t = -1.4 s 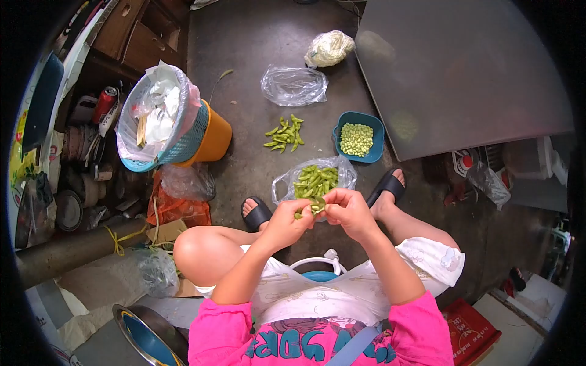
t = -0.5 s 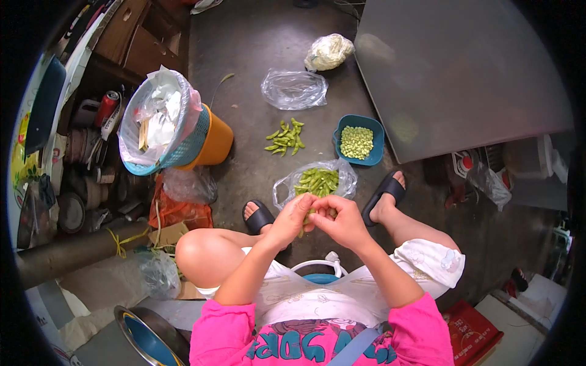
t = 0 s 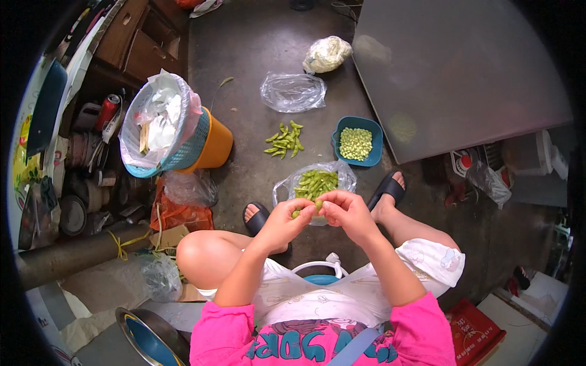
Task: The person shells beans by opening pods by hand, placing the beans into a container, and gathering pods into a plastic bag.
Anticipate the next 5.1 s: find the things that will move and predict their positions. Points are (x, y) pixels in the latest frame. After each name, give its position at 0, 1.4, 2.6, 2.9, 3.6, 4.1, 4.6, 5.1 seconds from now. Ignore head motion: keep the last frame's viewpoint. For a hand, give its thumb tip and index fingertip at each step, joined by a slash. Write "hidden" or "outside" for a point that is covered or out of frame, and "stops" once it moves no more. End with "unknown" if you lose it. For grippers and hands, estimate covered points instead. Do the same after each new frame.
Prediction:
green bean pod: (317, 206) (322, 211) (313, 214) (315, 218) (310, 214) (311, 206) (320, 207) (318, 209)
left hand: (313, 208)/(315, 212) (322, 217)/(319, 212) (313, 221)/(309, 221) (310, 222)/(315, 226) (310, 223)/(305, 224) (310, 213)/(305, 215) (317, 208)/(319, 217) (310, 204)/(311, 221)
right hand: (323, 206)/(320, 204) (324, 211)/(322, 209) (321, 215)/(319, 209) (322, 216)/(319, 211) (316, 217)/(314, 210) (315, 209)/(314, 206) (324, 208)/(324, 209) (323, 214)/(323, 210)

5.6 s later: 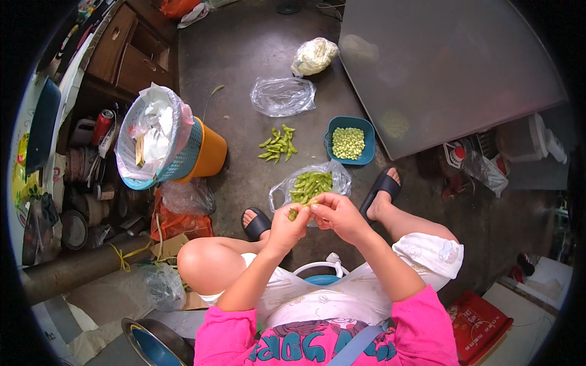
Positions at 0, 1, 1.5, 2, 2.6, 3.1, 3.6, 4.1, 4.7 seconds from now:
green bean pod: hidden (302, 207) (302, 209) (309, 201) (308, 205) (308, 216) (313, 223) (316, 212) (310, 212)
left hand: (307, 206)/(306, 218) (288, 185)/(308, 202) (280, 188)/(299, 198) (309, 209)/(311, 201) (304, 214)/(304, 207) (306, 224)/(306, 229) (306, 223)/(311, 233) (318, 220)/(311, 221) (306, 218)/(300, 220)
right hand: (316, 206)/(311, 207) (318, 202)/(311, 199) (319, 196)/(316, 200) (315, 205)/(309, 207) (315, 205)/(310, 205) (314, 217)/(309, 215) (319, 225)/(314, 220) (322, 214)/(319, 212) (314, 215)/(314, 213)

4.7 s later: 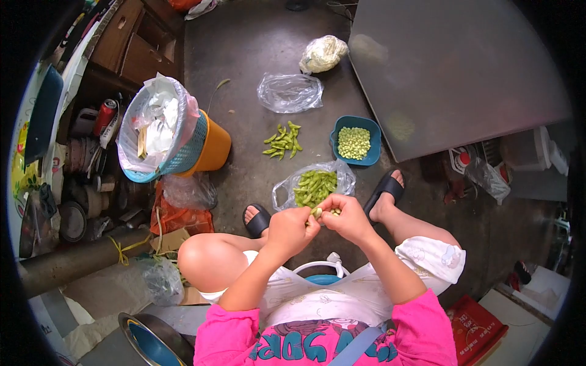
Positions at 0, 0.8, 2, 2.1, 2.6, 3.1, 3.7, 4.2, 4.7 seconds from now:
left hand: (313, 218)/(306, 219) (311, 210)/(305, 215) (313, 205)/(317, 224) (314, 208)/(318, 223) (317, 220)/(313, 218) (313, 221)/(316, 231) (313, 211)/(312, 225) (315, 206)/(317, 220) (313, 204)/(315, 224)
right hand: (321, 216)/(320, 214) (327, 203)/(320, 197) (325, 215)/(325, 215) stops

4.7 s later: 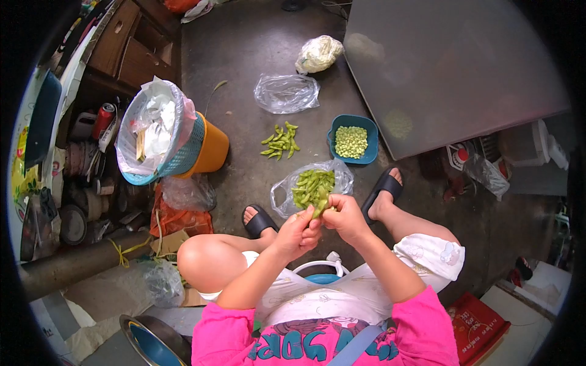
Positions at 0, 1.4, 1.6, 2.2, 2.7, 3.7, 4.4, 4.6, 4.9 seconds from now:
green bean pod: hidden hidden hidden hidden hidden (303, 218) (305, 202) (314, 204) (313, 208)
left hand: (309, 203)/(312, 223) (309, 210)/(310, 225) (308, 213)/(308, 227) (313, 217)/(308, 215) (300, 204)/(307, 220) (291, 193)/(313, 192) (305, 206)/(306, 197) (310, 213)/(312, 208) (309, 213)/(312, 214)
right hand: (321, 212)/(319, 212) (320, 210)/(321, 210) (321, 213)/(322, 214) (321, 211)/(322, 212) (319, 209)/(321, 212) (310, 215)/(307, 211) (318, 205)/(315, 207) (319, 204)/(313, 199) (318, 207)/(311, 205)

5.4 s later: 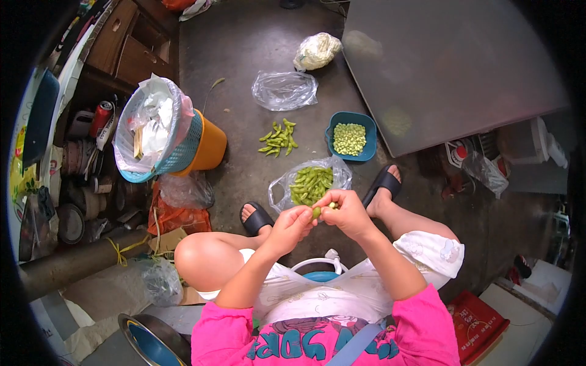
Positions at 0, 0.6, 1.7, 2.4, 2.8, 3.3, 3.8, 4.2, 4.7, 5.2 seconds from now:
green bean pod: (317, 212) (313, 208) (310, 203) (311, 202) (309, 202) (301, 196) hidden hidden hidden hidden
green bean pod: hidden hidden hidden hidden hidden hidden (299, 218) (304, 210) (307, 195) (310, 202)
left hand: (308, 211)/(315, 223) (311, 214)/(307, 211) (307, 212)/(307, 202) (307, 207)/(308, 195) (306, 207)/(305, 193) (303, 204)/(295, 186) (281, 186)/(299, 175) (286, 190)/(303, 182) (306, 202)/(306, 195) (305, 201)/(314, 202)
right hand: (319, 211)/(316, 209) (319, 207)/(317, 204) (323, 198)/(318, 195) (317, 205)/(315, 208) (315, 202)/(313, 203) (320, 193)/(314, 197) (316, 203)/(310, 200) (315, 203)/(311, 204) (319, 195)/(316, 194) (318, 196)/(313, 194)

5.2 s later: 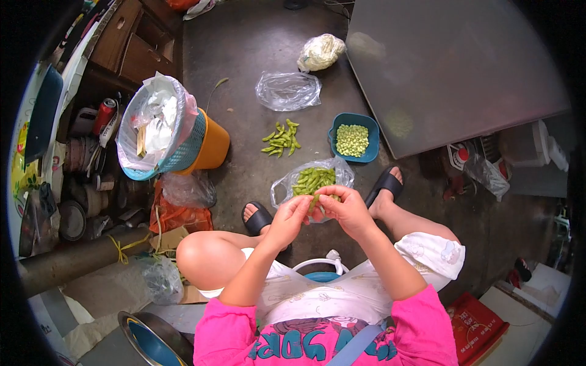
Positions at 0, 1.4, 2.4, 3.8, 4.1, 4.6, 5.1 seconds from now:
left hand: (308, 201)/(317, 202) (314, 210)/(314, 215) (308, 204)/(317, 219) (308, 206)/(316, 206) (312, 206)/(315, 206) (314, 210)/(318, 222) (309, 203)/(312, 217)
right hand: (321, 196)/(317, 194) (324, 207)/(319, 203) (322, 204)/(318, 202) (328, 194)/(322, 191) (318, 201)/(316, 198) (321, 207)/(320, 209) (321, 204)/(317, 204)

